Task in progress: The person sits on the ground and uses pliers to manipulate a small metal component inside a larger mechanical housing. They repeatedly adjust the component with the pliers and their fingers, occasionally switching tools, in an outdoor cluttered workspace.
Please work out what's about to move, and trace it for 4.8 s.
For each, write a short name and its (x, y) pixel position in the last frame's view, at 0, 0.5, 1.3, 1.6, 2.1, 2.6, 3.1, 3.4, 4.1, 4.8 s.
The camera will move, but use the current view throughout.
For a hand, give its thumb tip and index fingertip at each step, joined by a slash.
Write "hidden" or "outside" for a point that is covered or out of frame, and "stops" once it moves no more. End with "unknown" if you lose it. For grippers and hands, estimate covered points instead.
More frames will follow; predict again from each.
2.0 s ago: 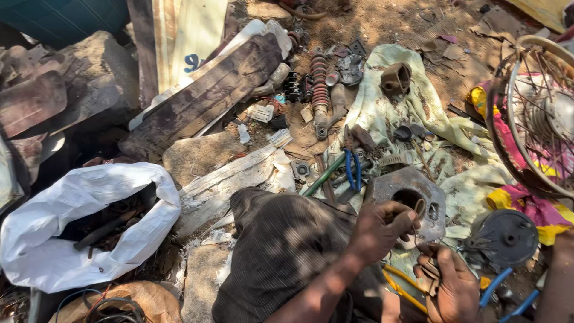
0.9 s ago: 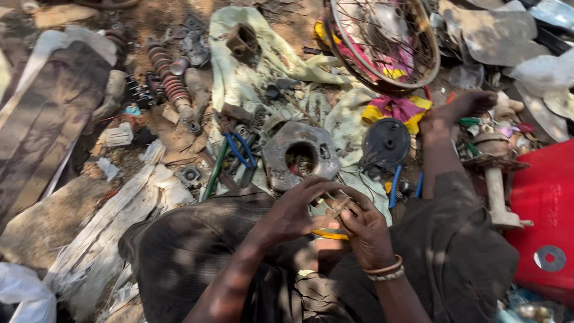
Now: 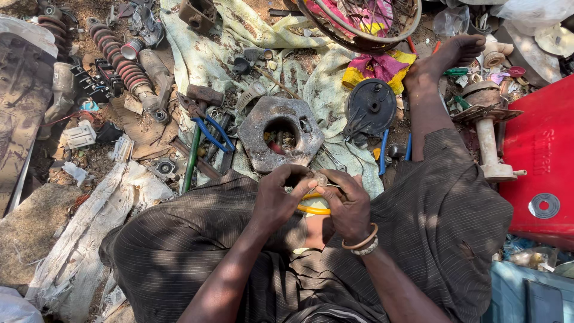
small rusty metal bracket with round boss: (320, 182) (319, 182) (318, 161) stops
left hand: (313, 183)/(307, 172) (307, 174)/(305, 176) (307, 163)/(303, 162) (312, 159)/(308, 160) (310, 151)/(304, 159) (311, 155)/(303, 159) (313, 156)/(304, 161) (309, 151)/(306, 167) (315, 152)/(305, 162) (311, 144)/(309, 159)
right hand: (320, 190)/(323, 174) (319, 188)/(321, 174) (317, 175)/(321, 154) (315, 169)/(318, 150) (316, 170)/(319, 151) (315, 168)/(319, 152) (319, 169)/(320, 150) stops

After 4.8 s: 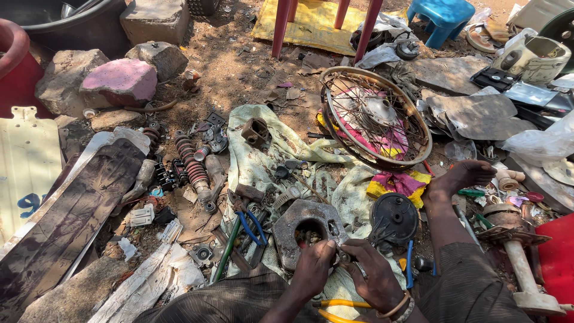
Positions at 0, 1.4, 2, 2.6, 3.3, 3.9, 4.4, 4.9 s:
left hand: (334, 239)/(331, 254) (329, 234)/(334, 254) (329, 235)/(330, 255) (327, 235)/(327, 256) (324, 237)/(329, 237) (324, 235)/(326, 233) (329, 239)/(325, 228) (326, 237)/(321, 225)

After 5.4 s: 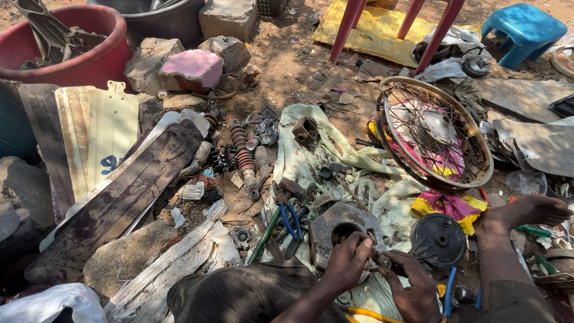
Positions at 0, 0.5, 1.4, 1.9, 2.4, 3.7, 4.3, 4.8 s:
small rusty metal bracket with round boss: (383, 261) (388, 261) (382, 261) (383, 258) (379, 258) (378, 256) (376, 256) (388, 248)
small rusty metal strip: hidden hidden hidden hidden hidden (364, 251) (363, 252) (341, 238)
left hand: (373, 244)/(372, 243) (374, 248)/(373, 243) (369, 241)/(373, 248) (371, 246)/(370, 246) (367, 243)/(368, 243) (361, 240)/(365, 243) (354, 237)/(360, 240) (344, 235)/(346, 243)
right hand: (384, 271)/(390, 254) (384, 271)/(389, 253) (382, 270)/(387, 254) (381, 268)/(386, 253) (378, 268)/(383, 251) (377, 268)/(382, 249) (375, 268)/(381, 250) (387, 256)/(394, 244)

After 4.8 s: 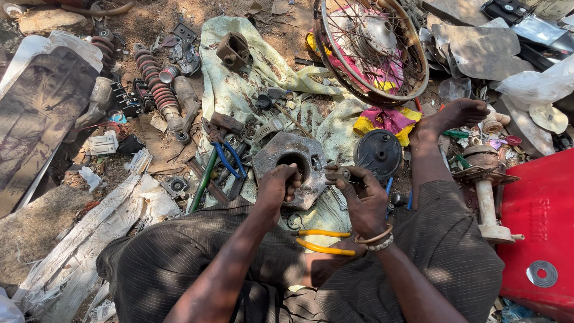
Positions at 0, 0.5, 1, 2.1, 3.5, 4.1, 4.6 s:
small rusty metal bracket with round boss: (339, 174) (359, 162) (318, 187) (334, 193) (339, 197) (323, 188) (324, 192)
small rusty metal strip: (292, 170) (33, 226) hidden hidden hidden hidden hidden
left hand: (295, 167)/(298, 175) (30, 228)/(20, 222) (277, 221)/(262, 187) (313, 204)/(307, 217) outside (296, 184)/(290, 168) (321, 203)/(321, 183)
right hand: (339, 182)/(346, 169) (362, 166)/(368, 161) (333, 189)/(325, 175) (345, 177)/(333, 179) (344, 181)/(333, 183) (338, 178)/(315, 173) (340, 183)/(315, 166)

